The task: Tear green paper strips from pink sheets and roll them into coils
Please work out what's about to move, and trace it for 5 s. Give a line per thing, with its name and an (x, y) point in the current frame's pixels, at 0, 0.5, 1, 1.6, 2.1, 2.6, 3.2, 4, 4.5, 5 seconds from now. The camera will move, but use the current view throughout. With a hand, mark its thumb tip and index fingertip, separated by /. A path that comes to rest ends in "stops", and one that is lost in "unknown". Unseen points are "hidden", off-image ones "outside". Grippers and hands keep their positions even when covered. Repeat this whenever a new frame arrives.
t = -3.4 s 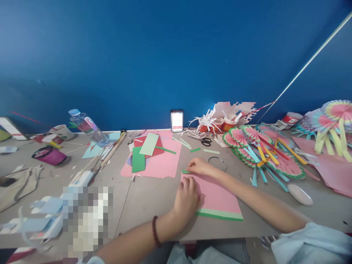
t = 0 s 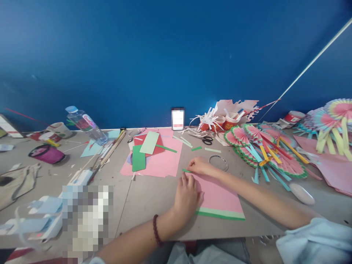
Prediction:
right hand: (188, 170)/(191, 173) (188, 171)/(191, 174) (188, 170)/(190, 173) (190, 171)/(191, 172) (196, 171)/(198, 170) (198, 172)/(199, 170) (198, 173)/(199, 171) (199, 173)/(199, 171) (199, 171)/(199, 171) (205, 170)/(204, 171)

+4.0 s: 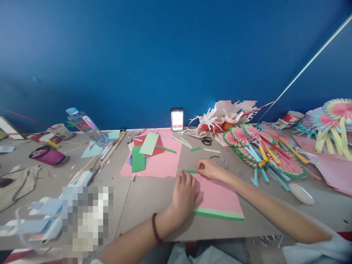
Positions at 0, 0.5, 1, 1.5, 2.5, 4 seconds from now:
left hand: (200, 191)/(194, 178) (199, 191)/(196, 178) (200, 191)/(195, 177) (200, 191)/(193, 174) (205, 191)/(196, 170) (202, 190)/(194, 174)
right hand: (198, 173)/(198, 172) (199, 172)/(199, 171) (204, 171)/(204, 172) stops

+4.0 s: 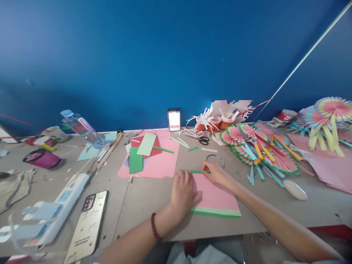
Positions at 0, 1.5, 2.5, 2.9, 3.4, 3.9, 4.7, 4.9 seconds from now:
pink sheet with green border: (211, 194) (211, 194) (211, 194) (211, 194) (209, 193) (206, 193) stops
left hand: (200, 190)/(192, 174) (201, 190)/(198, 175) (200, 190)/(199, 175) (201, 191)/(198, 175) (201, 190)/(198, 174) (196, 189)/(194, 175) (185, 183)/(184, 176) (185, 175)/(185, 174)
right hand: (204, 172)/(203, 172) (207, 171)/(205, 170) (208, 170)/(205, 171) (209, 170)/(206, 171) (202, 186)/(191, 175) (212, 185)/(201, 175) (209, 183)/(201, 173) (210, 182)/(202, 172)

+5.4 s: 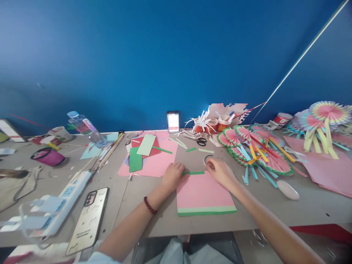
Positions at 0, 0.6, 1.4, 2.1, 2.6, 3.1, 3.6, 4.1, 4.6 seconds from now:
pink sheet with green border: (205, 192) (200, 184) (195, 181) (190, 176) stops
green paper edging strip: (193, 173) (188, 168) (185, 165) (181, 162) stops
thin tape roll: (212, 161) (213, 154) (219, 156) stops
short green paper strip: (191, 150) (191, 150) (191, 150) (191, 151) (193, 159) (191, 152) (191, 152) (190, 148) (190, 148)
left hand: (186, 174)/(183, 173) (180, 170)/(183, 167) (174, 170)/(181, 166) (169, 167)/(177, 156) (168, 167)/(176, 156) (169, 167)/(177, 158) (166, 161)/(172, 156) (167, 159)/(170, 161) (171, 160)/(171, 159)
right hand: (207, 166)/(205, 166) (208, 158)/(208, 159) (205, 157)/(201, 156) (195, 150)/(195, 151) (199, 160)/(200, 160) (196, 153)/(196, 153) (195, 150)/(193, 150) (199, 147)/(195, 148) (197, 147)/(193, 148)

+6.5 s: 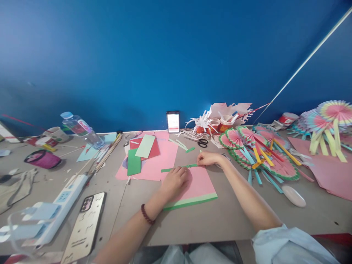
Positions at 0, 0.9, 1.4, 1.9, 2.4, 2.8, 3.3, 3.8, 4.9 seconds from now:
long green paper strip: (190, 166) (191, 165) (192, 165) (192, 165) (193, 164) (194, 164) (195, 164) (194, 164) (199, 164)
left hand: (186, 179)/(190, 176) (186, 180)/(193, 174) (187, 181)/(192, 173) (187, 180)/(192, 173) (186, 181)/(192, 173) (188, 168)/(192, 164) (195, 173)/(200, 173) (201, 177)/(204, 171) (201, 178)/(204, 174)
right hand: (196, 167)/(201, 167) (196, 167)/(205, 166) (200, 165)/(205, 165) (200, 164)/(207, 165) (202, 164)/(206, 165) (202, 165)/(206, 166) (203, 165)/(206, 165) (203, 165)/(208, 166) (206, 163)/(205, 164)

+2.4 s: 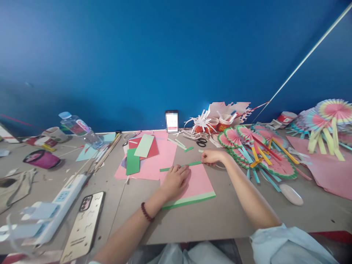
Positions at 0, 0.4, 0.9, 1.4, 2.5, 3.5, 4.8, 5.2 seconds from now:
long green paper strip: (192, 164) (193, 164) (193, 164) (193, 164) (198, 164) (198, 163) (191, 154) (191, 148)
left hand: (185, 180)/(191, 172) (186, 168)/(190, 163) (193, 172)/(198, 173) (200, 176)/(202, 171) (199, 177)/(203, 173) (196, 176)/(203, 171) unknown
right hand: (200, 164)/(205, 164) (201, 165)/(204, 165) (201, 164)/(204, 164) (202, 165)/(206, 165) (205, 163)/(203, 164) (197, 147)/(196, 147) (197, 157)/(197, 158) (193, 159)/(192, 161)

